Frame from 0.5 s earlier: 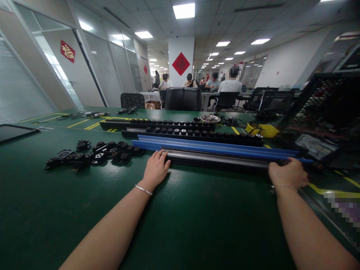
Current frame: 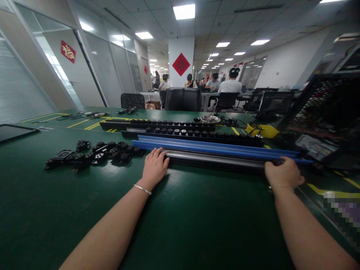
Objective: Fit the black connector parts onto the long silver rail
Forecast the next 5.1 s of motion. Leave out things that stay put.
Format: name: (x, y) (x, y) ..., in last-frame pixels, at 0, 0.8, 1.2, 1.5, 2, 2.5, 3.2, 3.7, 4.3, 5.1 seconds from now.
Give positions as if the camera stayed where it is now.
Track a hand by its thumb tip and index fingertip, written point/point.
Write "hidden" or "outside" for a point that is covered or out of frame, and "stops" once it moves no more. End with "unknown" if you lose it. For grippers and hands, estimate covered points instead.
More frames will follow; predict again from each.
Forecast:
black connector part: (278, 162) (271, 161) (268, 161) (266, 161) (264, 161) (262, 161) (259, 161) (255, 160) (251, 160) (248, 160)
right hand: (269, 162)/(279, 158) (263, 160)/(272, 156) (259, 160)/(268, 155) (258, 160)/(266, 155) (256, 160)/(265, 157) (253, 160)/(263, 162) (249, 160)/(258, 162) (246, 160)/(254, 162) (242, 158)/(250, 161) (240, 158)/(247, 161)

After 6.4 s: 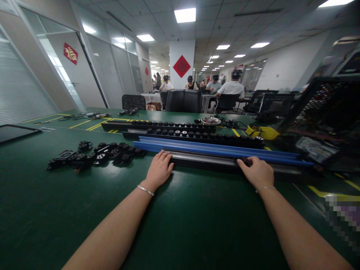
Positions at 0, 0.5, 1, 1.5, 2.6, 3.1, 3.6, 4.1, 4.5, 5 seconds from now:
black connector part: (247, 161) (246, 162) (245, 162) (242, 162) (231, 159) (228, 159) (225, 159) (222, 159) (220, 158) (217, 159)
right hand: (238, 159)/(245, 163) (236, 160)/(243, 162) (236, 160)/(241, 162) (234, 160)/(239, 162) (231, 162)/(233, 161) (230, 162)/(230, 159) (227, 162)/(227, 159) (225, 163)/(225, 159) (223, 163)/(222, 159) (219, 164)/(219, 159)

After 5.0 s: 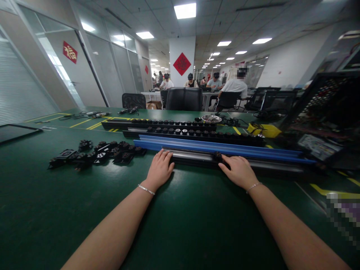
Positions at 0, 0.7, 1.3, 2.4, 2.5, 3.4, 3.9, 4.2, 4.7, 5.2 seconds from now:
black connector part: (218, 157) (214, 156) (213, 156) (210, 156) (207, 156) (201, 154) (200, 155) (198, 154) (196, 153) (194, 153)
left hand: (173, 163)/(173, 154) (173, 163)/(173, 154) (173, 163)/(173, 154) (174, 163)/(174, 154) (174, 163)/(174, 154) (211, 169)/(209, 154) (209, 167)/(206, 156) (207, 165)/(204, 155) (205, 162)/(202, 154) (203, 161)/(200, 153)
right hand: (220, 163)/(220, 157) (216, 164)/(218, 156) (215, 164)/(216, 156) (211, 165)/(212, 156) (209, 167)/(210, 156) (211, 168)/(208, 158) (213, 167)/(209, 160) stops

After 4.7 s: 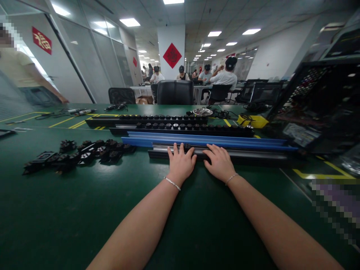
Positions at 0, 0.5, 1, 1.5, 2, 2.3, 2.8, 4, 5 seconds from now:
black connector part: (187, 148) (185, 148) (181, 148) (178, 147) (176, 146) (175, 146) (174, 146) (170, 146) (166, 145)
left hand: (196, 156)/(193, 149) (194, 155)/(191, 148) (190, 153)/(186, 146) (187, 151)/(184, 146) (184, 150)/(182, 147) (183, 150)/(182, 147) (180, 149)/(180, 148) (176, 150)/(176, 147) (172, 149)/(173, 146)

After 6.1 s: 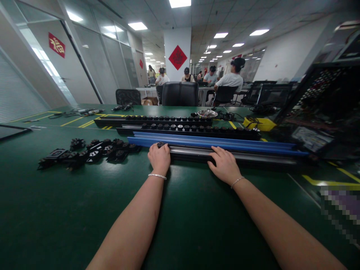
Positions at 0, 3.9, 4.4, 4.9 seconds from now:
black connector part: hidden (302, 158) (294, 157) (286, 156)
left hand: (166, 146)/(166, 146) (160, 155)/(162, 149) stops
right hand: (210, 161)/(208, 156) (286, 158)/(311, 154) unknown

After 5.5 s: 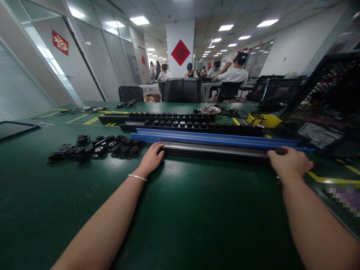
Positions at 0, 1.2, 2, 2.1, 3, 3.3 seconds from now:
black connector part: (281, 151) (258, 150) (254, 148) (253, 148) (238, 148) (236, 148)
right hand: (271, 151)/(279, 149) (251, 149)/(255, 147) (246, 149)/(251, 146) (246, 149)/(250, 146) (233, 148)/(236, 145) (229, 147)/(234, 144)

